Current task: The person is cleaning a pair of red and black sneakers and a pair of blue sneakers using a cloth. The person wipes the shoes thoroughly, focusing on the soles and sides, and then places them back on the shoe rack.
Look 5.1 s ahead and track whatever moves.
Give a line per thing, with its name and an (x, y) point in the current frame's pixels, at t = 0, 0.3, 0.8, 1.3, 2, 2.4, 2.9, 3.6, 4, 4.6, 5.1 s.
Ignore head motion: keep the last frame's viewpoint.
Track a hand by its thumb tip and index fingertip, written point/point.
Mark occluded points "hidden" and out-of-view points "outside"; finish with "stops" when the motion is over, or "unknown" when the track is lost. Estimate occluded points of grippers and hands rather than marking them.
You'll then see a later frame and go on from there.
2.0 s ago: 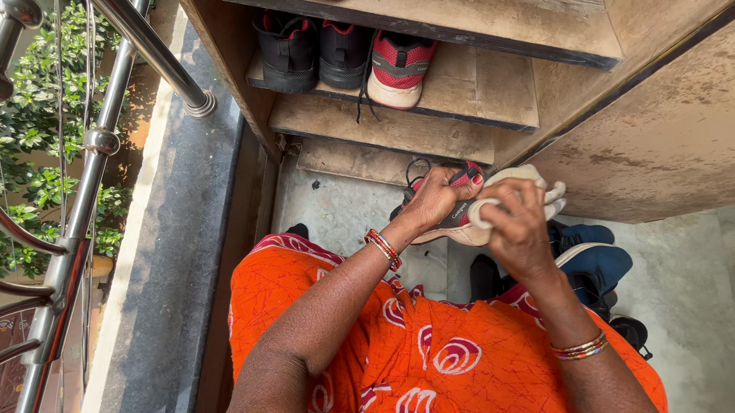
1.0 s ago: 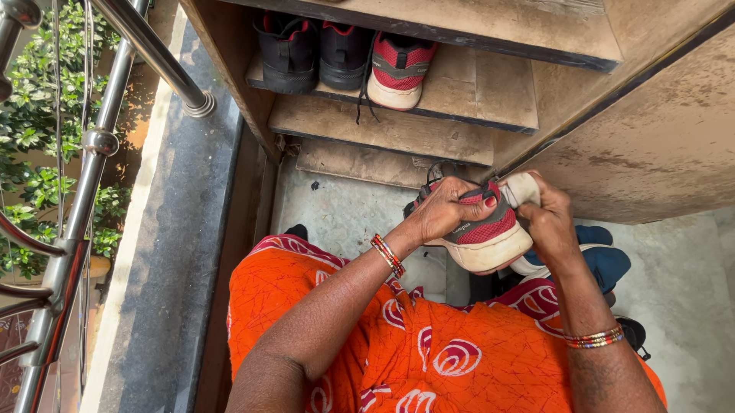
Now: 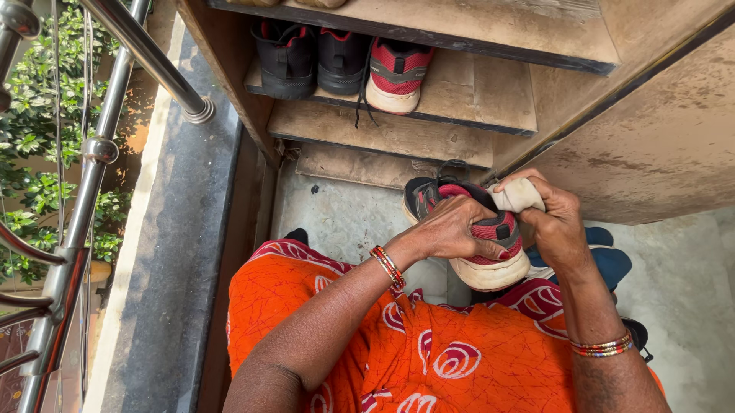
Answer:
red and black sneaker: (473, 229) (476, 233) (478, 235) (476, 238) (474, 231) (471, 227) (458, 225) (478, 223) (459, 214) (463, 214) (441, 208)
off-white cloth: (519, 196) (495, 184) (506, 192) (497, 195) (507, 197) (508, 205) (505, 203) (513, 186) (501, 204) (508, 197) (499, 200)
left hand: (500, 259)/(491, 236) (501, 264)/(483, 243) (507, 266)/(481, 246) (499, 276)/(478, 255) (497, 261)/(489, 236) (500, 239)/(492, 215) (498, 235)/(484, 208) (498, 226)/(488, 208) (482, 183)/(472, 192) (481, 178)/(472, 191) (471, 168)/(458, 184)
right hand: (523, 218)/(501, 196) (498, 204)/(480, 183) (508, 211)/(490, 188) (501, 217)/(485, 197) (513, 218)/(494, 198) (511, 220)/(503, 204) (511, 219)/(498, 198) (512, 204)/(499, 179) (509, 217)/(499, 209) (507, 209)/(499, 193) (454, 249)/(450, 237)

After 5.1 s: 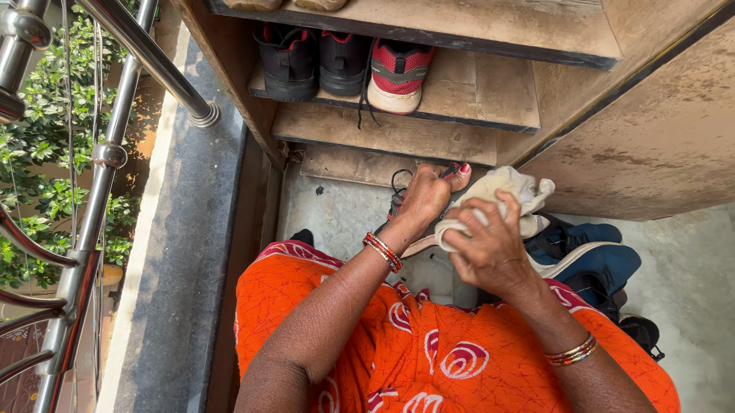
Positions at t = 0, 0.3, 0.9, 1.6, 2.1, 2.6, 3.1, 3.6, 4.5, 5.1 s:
red and black sneaker: (442, 206) (460, 209) (451, 207) (460, 223) (469, 206) (478, 159) (451, 153) (448, 152) (450, 155) (453, 157)
off-white cloth: (500, 197) (508, 193) (500, 195) (511, 205) (525, 211) (509, 177) (461, 186) (488, 156) (488, 151) (483, 162)
left hand: (471, 166)/(458, 182) (478, 173)/(476, 183) (475, 170)/(471, 177) (467, 173)/(472, 203) (475, 188)/(480, 181) (452, 163)/(460, 152) (416, 147)/(403, 170) (414, 138)/(404, 163) (412, 137)/(405, 163) (416, 136)/(411, 161)
right hand: (455, 247)/(450, 235) (502, 197)/(492, 187) (462, 238)/(466, 230) (507, 201)/(500, 197) (523, 233)/(545, 200) (501, 214)/(491, 197) (462, 219)/(438, 212) (497, 176)/(481, 153) (501, 169)/(500, 138) (491, 172)/(473, 155)

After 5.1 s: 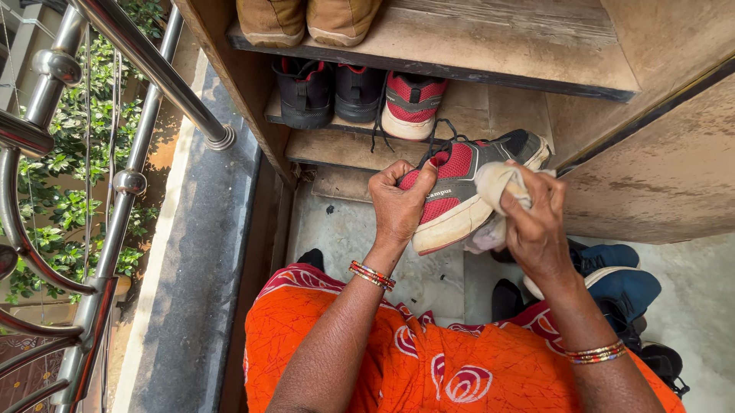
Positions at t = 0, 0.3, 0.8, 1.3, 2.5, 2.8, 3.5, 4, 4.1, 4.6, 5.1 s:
red and black sneaker: (469, 186) (470, 186) (473, 190) (476, 195) (482, 206) (476, 204) (480, 209) (481, 206) (483, 207) (483, 199) (478, 200)
off-white cloth: (498, 190) (513, 174) (505, 184) (512, 186) (511, 184) (497, 201) (509, 188) (505, 193) (506, 188) (496, 218) (504, 206)
left hand: (432, 165)/(426, 190) (440, 168)/(427, 193) (450, 173)/(434, 196) (461, 181)/(439, 201) (476, 193)/(464, 207) (467, 182)/(453, 203) (478, 195)/(465, 210) (480, 203)/(463, 216) (480, 203)/(464, 215) (463, 180)/(450, 198) (454, 177)/(443, 196)
right hand: (506, 200)/(488, 184) (519, 194)/(505, 170) (506, 197)/(498, 177) (514, 214)/(505, 179) (516, 203)/(505, 173) (500, 219)/(491, 194) (513, 212)/(504, 179) (514, 214)/(500, 184) (515, 212)/(499, 177) (502, 236)/(494, 211) (506, 230)/(502, 199)

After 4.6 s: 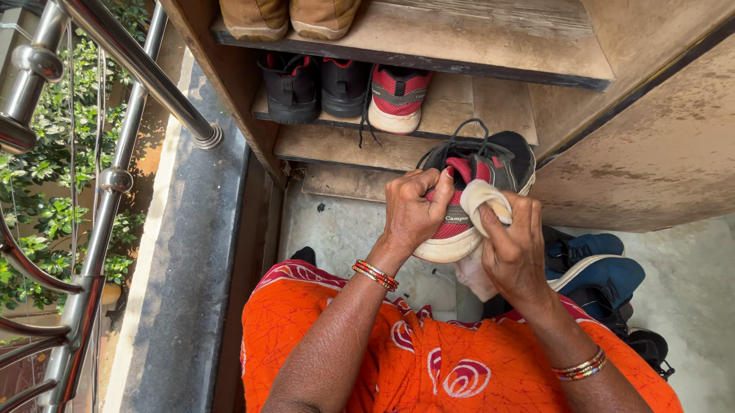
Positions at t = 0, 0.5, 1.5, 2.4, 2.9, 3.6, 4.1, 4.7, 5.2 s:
red and black sneaker: (469, 190) (464, 192) (468, 196) (453, 220) (480, 224) (455, 139) (457, 139) (464, 141) (470, 123)
off-white cloth: (482, 209) (491, 197) (493, 208) (475, 205) (518, 289) (490, 187) (466, 262) (468, 231) (472, 207)
left hand: (449, 172)/(437, 191) (440, 170)/(431, 189) (454, 181)/(439, 199) (482, 211)/(473, 215) (532, 233)/(510, 238) (489, 182)/(467, 202) (502, 169)/(481, 185) (465, 188)/(432, 148) (467, 171)/(435, 124)
right hand: (489, 227)/(480, 202) (493, 220)/(488, 191) (496, 221)/(494, 189) (483, 226)/(477, 210) (518, 250)/(515, 232) (483, 202)/(485, 178) (478, 219)/(486, 196) (481, 194)/(488, 179) (478, 170)/(483, 155)

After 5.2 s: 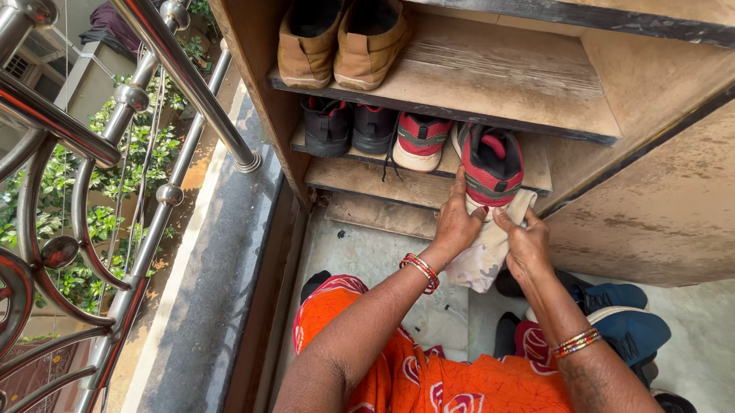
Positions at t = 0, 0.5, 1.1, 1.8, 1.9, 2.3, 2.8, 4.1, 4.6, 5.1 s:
red and black sneaker: (490, 166) (489, 152) (486, 150) (471, 152) (469, 153) (477, 156) (516, 162) (527, 160) stops
off-white cloth: (488, 245) (487, 223) (485, 218) (476, 195) (476, 192) (485, 195) (517, 198) (447, 206) (405, 205) (382, 166)
red and black sneaker: (420, 142) (420, 142) (420, 142) (429, 140) (431, 142) (440, 143) (475, 151) stops
left hand: (485, 211)/(457, 164) (489, 189)/(457, 142) (472, 174)/(454, 150) (440, 155)/(416, 112) (441, 156)/(416, 111) (445, 157)/(429, 124) (483, 169)/(469, 138) (416, 157)/(400, 119) (321, 128)/(309, 122) (313, 102)/(291, 85)
right hand: (496, 210)/(501, 197) (491, 185)/(497, 173) (490, 181)/(496, 168) (460, 177)/(493, 137) (457, 174)/(492, 139) (478, 169)/(502, 145) (517, 175)/(540, 151) (460, 198)/(450, 167) (417, 171)/(428, 147) (389, 133)/(400, 104)

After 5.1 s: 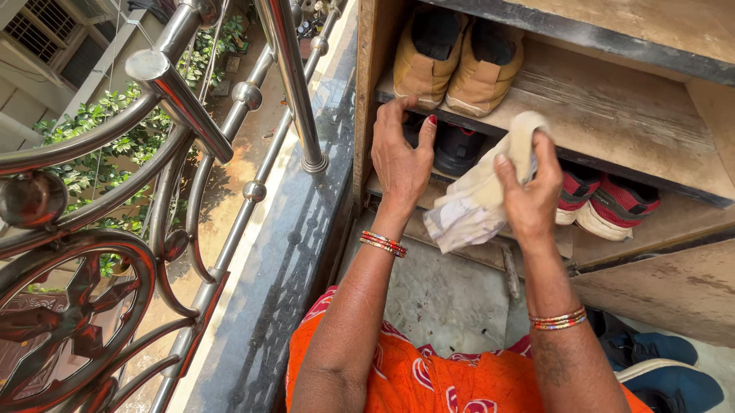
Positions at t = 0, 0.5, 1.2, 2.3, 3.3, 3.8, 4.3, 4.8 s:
off-white cloth: (482, 193) (486, 148) (487, 198) (491, 236) (452, 302) (425, 253) (420, 228) (427, 239)
tan loafer: (427, 57) (425, 41) (449, 91) (457, 132) (414, 227) (394, 201) (384, 186) (386, 184)
tan loafer: (485, 68) (484, 50) (522, 91) (524, 118) (458, 225) (433, 207) (420, 198) (418, 195)
left hand: (433, 118)/(413, 98) (431, 65)/(435, 61) (460, 141)/(443, 127) (458, 217)/(432, 172) (413, 261)/(406, 245) (390, 208)/(380, 202) (391, 187)/(371, 186) (398, 199)/(376, 199)
right hand: (499, 161)/(517, 134) (463, 107)/(484, 45) (503, 135)/(522, 121) (515, 194)/(543, 168) (464, 261)/(476, 248) (435, 216)/(459, 212) (426, 201)/(443, 198) (428, 223)/(435, 211)

